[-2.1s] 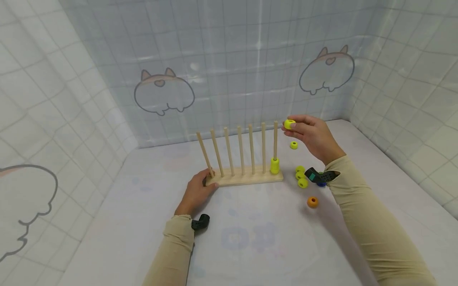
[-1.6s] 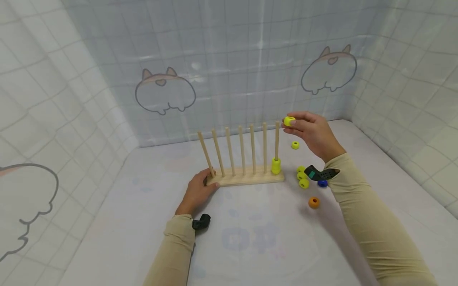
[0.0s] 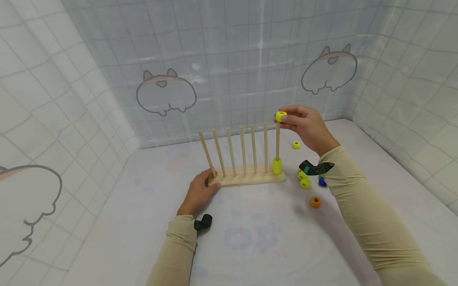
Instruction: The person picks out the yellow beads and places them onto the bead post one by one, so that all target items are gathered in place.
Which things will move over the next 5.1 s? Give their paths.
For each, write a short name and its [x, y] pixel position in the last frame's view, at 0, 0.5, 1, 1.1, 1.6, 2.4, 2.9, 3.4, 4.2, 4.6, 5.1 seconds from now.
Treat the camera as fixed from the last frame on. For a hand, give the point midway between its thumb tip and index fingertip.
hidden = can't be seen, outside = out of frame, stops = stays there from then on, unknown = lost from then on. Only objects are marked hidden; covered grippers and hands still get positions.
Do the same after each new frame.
yellow bead: [281, 116] [280, 117] [278, 119] [278, 119] [278, 119] [279, 120] [279, 120] [278, 121] [278, 135] [277, 156] [277, 156]
right hand: [274, 113] [273, 115] [271, 116] [271, 117] [271, 117] [272, 117] [272, 118] [272, 119] [273, 119] [278, 123] [291, 137]

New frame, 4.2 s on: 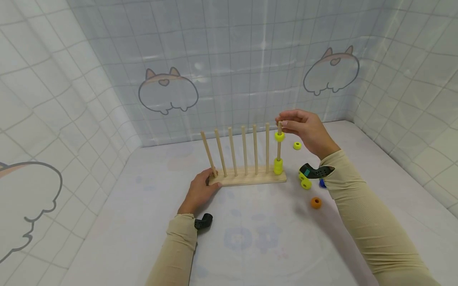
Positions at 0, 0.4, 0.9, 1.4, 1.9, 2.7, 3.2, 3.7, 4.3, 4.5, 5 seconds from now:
yellow bead: [280, 136] [278, 156] stops
right hand: [275, 120] [280, 124] [293, 138] [295, 146] [298, 153] [299, 165] stops

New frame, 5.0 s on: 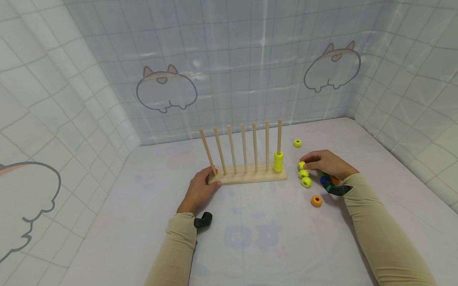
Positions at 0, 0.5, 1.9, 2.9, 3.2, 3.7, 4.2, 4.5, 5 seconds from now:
yellow bead: [302, 165] [303, 162] [307, 149] [306, 148] [305, 147] [303, 147] [301, 145] [301, 144] [301, 141]
right hand: [296, 165] [298, 161] [299, 150] [299, 149] [299, 148] [297, 147] [295, 145] stops

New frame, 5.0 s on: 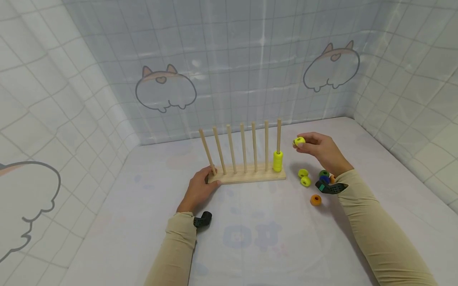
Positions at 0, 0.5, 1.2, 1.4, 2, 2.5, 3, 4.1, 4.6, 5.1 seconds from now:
yellow bead: [300, 141] [298, 139] [298, 138] [297, 138] [297, 138] [296, 137] [294, 131] [287, 118] [285, 115] [283, 114]
right hand: [293, 141] [292, 138] [291, 139] [290, 139] [290, 138] [289, 136] [287, 132] [280, 116] [277, 114] [275, 113]

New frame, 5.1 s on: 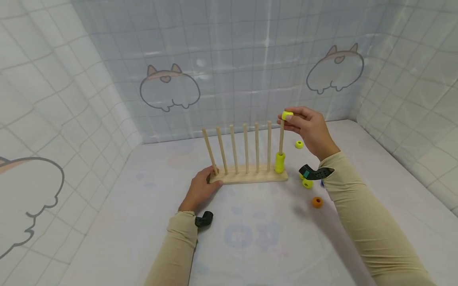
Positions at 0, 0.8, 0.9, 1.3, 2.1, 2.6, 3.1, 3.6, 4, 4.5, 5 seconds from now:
yellow bead: [287, 115] [284, 116] [284, 116] [282, 117] [283, 118] [283, 120] [281, 136] [280, 151] stops
right hand: [279, 114] [277, 115] [276, 115] [275, 117] [276, 117] [275, 118] [276, 115] [284, 121] [295, 133] [298, 145] [299, 156]

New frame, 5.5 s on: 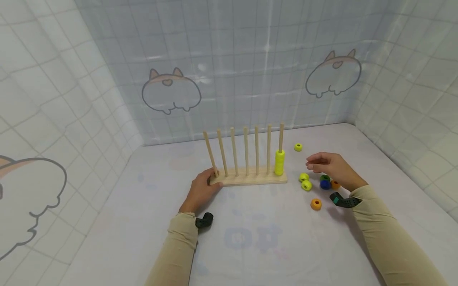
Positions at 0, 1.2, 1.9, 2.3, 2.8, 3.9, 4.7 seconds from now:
yellow bead: [303, 177] [303, 178] [303, 178] [302, 177] [306, 169] [307, 162] [308, 162]
right hand: [303, 164] [297, 175] [297, 176] [298, 174] [300, 165] [301, 161] [300, 161]

